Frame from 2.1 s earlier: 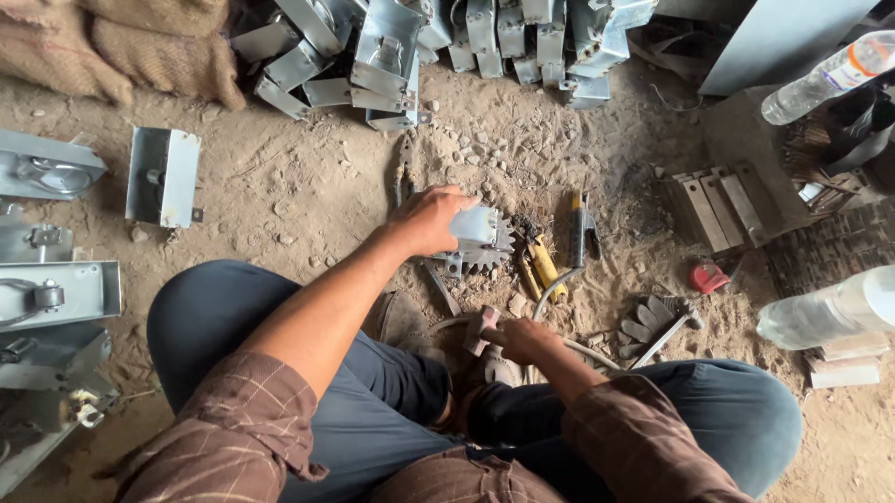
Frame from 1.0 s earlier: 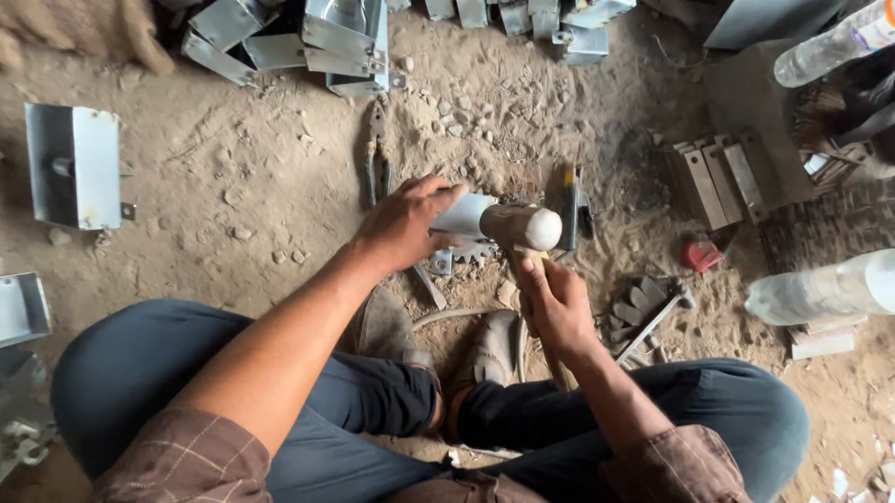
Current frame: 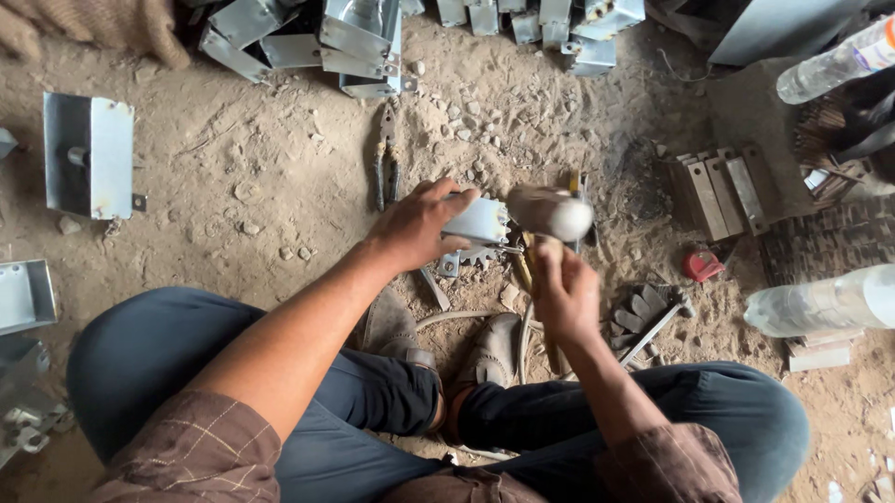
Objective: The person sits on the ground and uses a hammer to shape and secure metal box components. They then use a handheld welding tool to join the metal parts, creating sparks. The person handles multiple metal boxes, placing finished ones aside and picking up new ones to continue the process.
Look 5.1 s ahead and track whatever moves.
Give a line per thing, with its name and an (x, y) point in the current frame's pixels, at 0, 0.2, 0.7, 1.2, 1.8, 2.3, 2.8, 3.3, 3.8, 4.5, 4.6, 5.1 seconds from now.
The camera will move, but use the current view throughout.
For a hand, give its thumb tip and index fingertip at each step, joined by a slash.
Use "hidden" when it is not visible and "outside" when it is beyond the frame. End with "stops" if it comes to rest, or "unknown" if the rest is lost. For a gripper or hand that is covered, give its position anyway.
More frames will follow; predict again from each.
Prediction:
galvanized metal box: (473, 226) (472, 226) (471, 227) (474, 222) (476, 222) (453, 216) (443, 180) (456, 188) stops
wooden-handled hammer: (548, 238) (553, 230) (551, 223) (539, 209) (545, 213) (580, 223) (578, 239) (577, 256) (532, 261) (522, 261) (516, 263) (504, 263)
left hand: (467, 250)/(475, 191) (466, 249)/(471, 191) (464, 248)/(473, 195) (465, 246)/(475, 193) (456, 241)/(472, 193) (456, 247)/(441, 201) (477, 224)/(475, 219) (481, 243)/(467, 258) (482, 244)/(477, 250) (480, 245)/(472, 255) (479, 244)/(474, 250) (476, 249)/(472, 259)
right hand: (544, 244)/(534, 272) (549, 236)/(538, 260) (548, 229)/(538, 263) (536, 219)/(534, 253) (546, 225)/(533, 257) (572, 233)/(560, 264) (569, 247)/(557, 274) (555, 265)/(547, 272) (531, 266)/(519, 277) (523, 265)/(514, 287) (523, 266)/(512, 286) (502, 268)/(511, 291)

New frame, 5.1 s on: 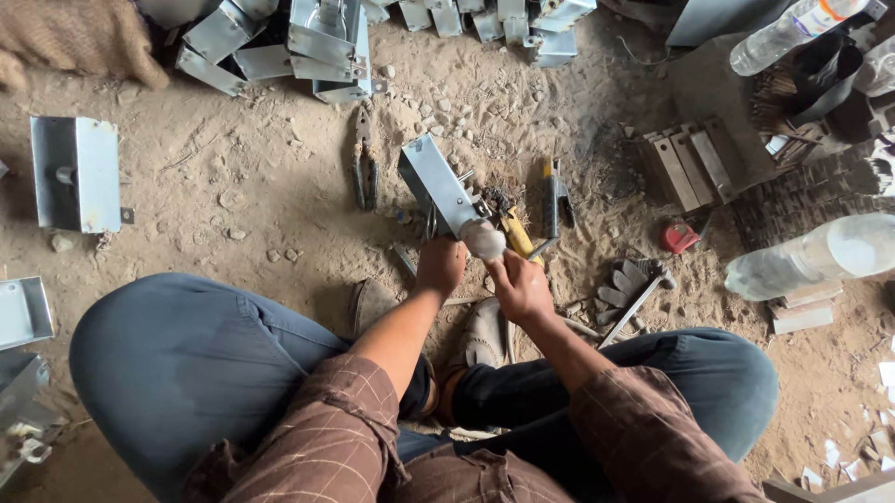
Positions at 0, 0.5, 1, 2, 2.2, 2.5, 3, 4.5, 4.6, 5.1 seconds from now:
wooden-handled hammer: (489, 253) (490, 253) (477, 258) (480, 253) (481, 257) (498, 255) (494, 252) (526, 238) (529, 240) (539, 234)
left hand: (462, 246)/(459, 256) (464, 243)/(460, 255) (461, 246)/(458, 249) (459, 245)/(456, 253) (456, 246)/(457, 249) (464, 240)/(459, 245) (460, 245)/(460, 248) (469, 251)/(461, 243) (471, 252)/(463, 245) (467, 215)/(412, 212)
right hand: (488, 257)/(498, 280) (487, 258)/(499, 277) (482, 262)/(496, 268) (483, 263)/(500, 270) (479, 266)/(498, 272) (497, 265)/(505, 282) (493, 259)/(497, 280) (531, 241)/(519, 276) (536, 240)/(525, 276) (545, 236)/(529, 269)

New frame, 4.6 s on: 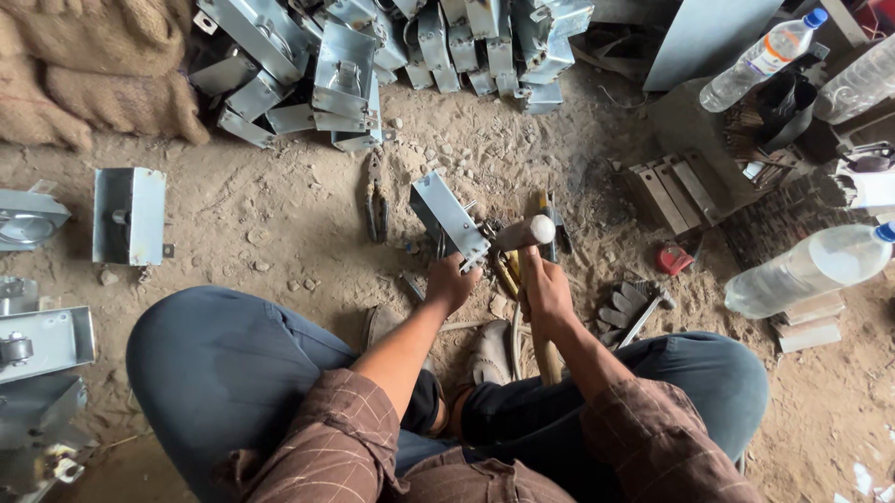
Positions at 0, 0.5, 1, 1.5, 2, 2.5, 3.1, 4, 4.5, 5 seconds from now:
galvanized metal box: (447, 218) (440, 211) (435, 208) (424, 200) (434, 242) (430, 240) (440, 234) (447, 233) (442, 222) (444, 223)
wooden-handled hammer: (527, 249) (535, 242) (536, 238) (543, 238) (541, 241) (522, 247) (509, 237) (504, 232) (501, 237) (512, 233)
left hand: (476, 267)/(469, 262) (470, 232)/(421, 233) (444, 241)/(440, 246) (397, 201)/(409, 205) (415, 235)/(415, 242) (413, 226)/(406, 235) (432, 223)/(424, 226) (441, 236)/(465, 212) stops
right hand: (533, 248)/(526, 282) (541, 243)/(529, 275) (542, 238)/(529, 268) (545, 240)/(531, 269) (544, 238)/(532, 270) (522, 246)/(516, 278) (508, 236)/(506, 258) (506, 232)/(502, 257) (500, 237)/(504, 256) (510, 234)/(508, 253)

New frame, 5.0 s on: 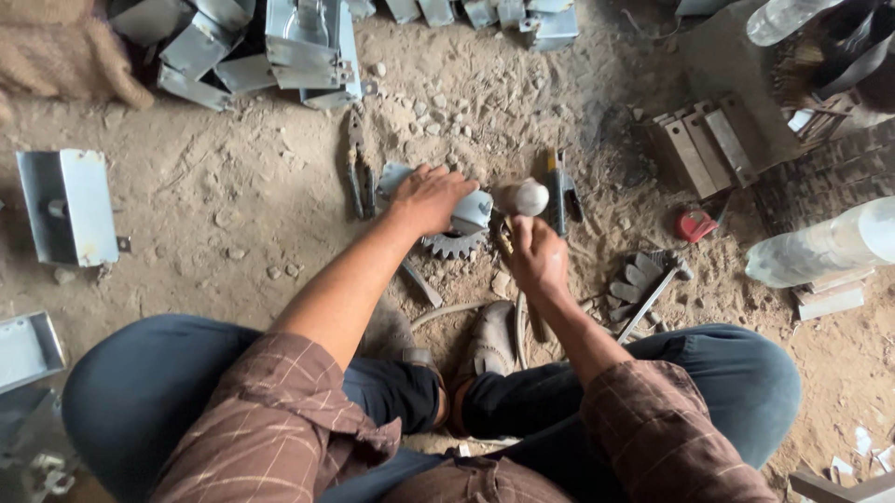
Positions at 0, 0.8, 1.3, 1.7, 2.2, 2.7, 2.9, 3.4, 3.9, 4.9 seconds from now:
galvanized metal box: (445, 201) (451, 204) (448, 194) (452, 198) (458, 158) (459, 186) (462, 182) (460, 192) stops
wooden-handled hammer: (522, 215) (521, 201) (513, 219) (512, 227) (561, 217) (559, 233) (550, 228) (524, 224) (536, 220) (512, 233)
left hand: (439, 216)/(473, 185) (441, 215)/(472, 190) (438, 214)/(474, 181) (440, 206)/(477, 179) (444, 190)/(438, 154) (475, 218)/(466, 232) (482, 218)/(472, 244) (479, 226)/(473, 240) stops
right hand: (519, 218)/(517, 237) (520, 201)/(520, 232) (513, 221)/(514, 242) (511, 226)/(514, 242) (559, 220)/(547, 251) (560, 235)/(546, 257) (548, 233)/(536, 257) (523, 228)/(530, 253) (528, 230)/(529, 249) (505, 244)/(516, 254)

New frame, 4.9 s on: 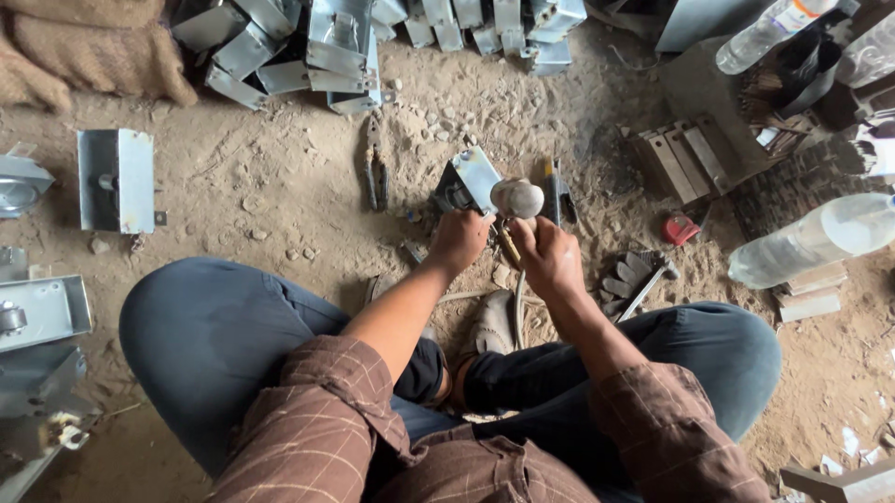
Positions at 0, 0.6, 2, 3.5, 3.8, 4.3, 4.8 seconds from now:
galvanized metal box: (468, 182) (465, 183) (469, 179) (443, 211) (450, 220) (447, 224) (458, 225)
wooden-handled hammer: (519, 214) (509, 219) (525, 209) (559, 209) (538, 213) (520, 237) (532, 219)
left hand: (490, 217)/(483, 226) (483, 216)/(484, 227) (490, 217)/(483, 222) (424, 174)/(430, 182) (450, 191)/(447, 196) (456, 197)/(450, 194) (464, 202)/(460, 203)
right hand: (513, 222)/(522, 235) (508, 225)/(520, 245) (521, 219)/(528, 231) (558, 211)/(545, 245) (539, 219)/(533, 246) (521, 239)/(530, 265) (528, 226)/(529, 250)

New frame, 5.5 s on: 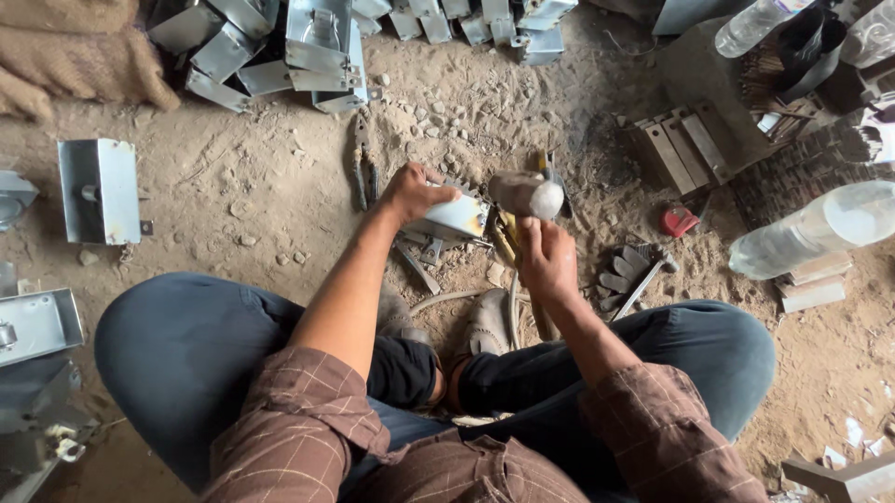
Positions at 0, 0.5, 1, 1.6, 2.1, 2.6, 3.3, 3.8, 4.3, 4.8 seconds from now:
galvanized metal box: (449, 218) (446, 217) (446, 216) (429, 216) (455, 172) (436, 175) stops
wooden-handled hammer: (529, 214) (510, 218) (520, 208) (538, 203) (544, 203) (535, 210) (502, 229) (515, 227) (504, 236) (499, 238)
left hand: (456, 196)/(448, 191) (457, 191)/(450, 191) (463, 195)/(456, 189) (446, 177)/(445, 179) (475, 179)/(455, 158) (463, 227)/(456, 223) (459, 240)/(458, 246) (459, 231)/(463, 235) (464, 237)/(466, 241) (467, 232)/(472, 235)
right hand: (523, 218)/(517, 244) (516, 222)/(514, 246) (521, 210)/(516, 244) (543, 200)/(531, 238) (545, 199)/(529, 231) (537, 212)/(528, 244) (503, 239)/(509, 255) (512, 233)/(510, 257) (496, 241)/(501, 251) (492, 248)/(500, 256)

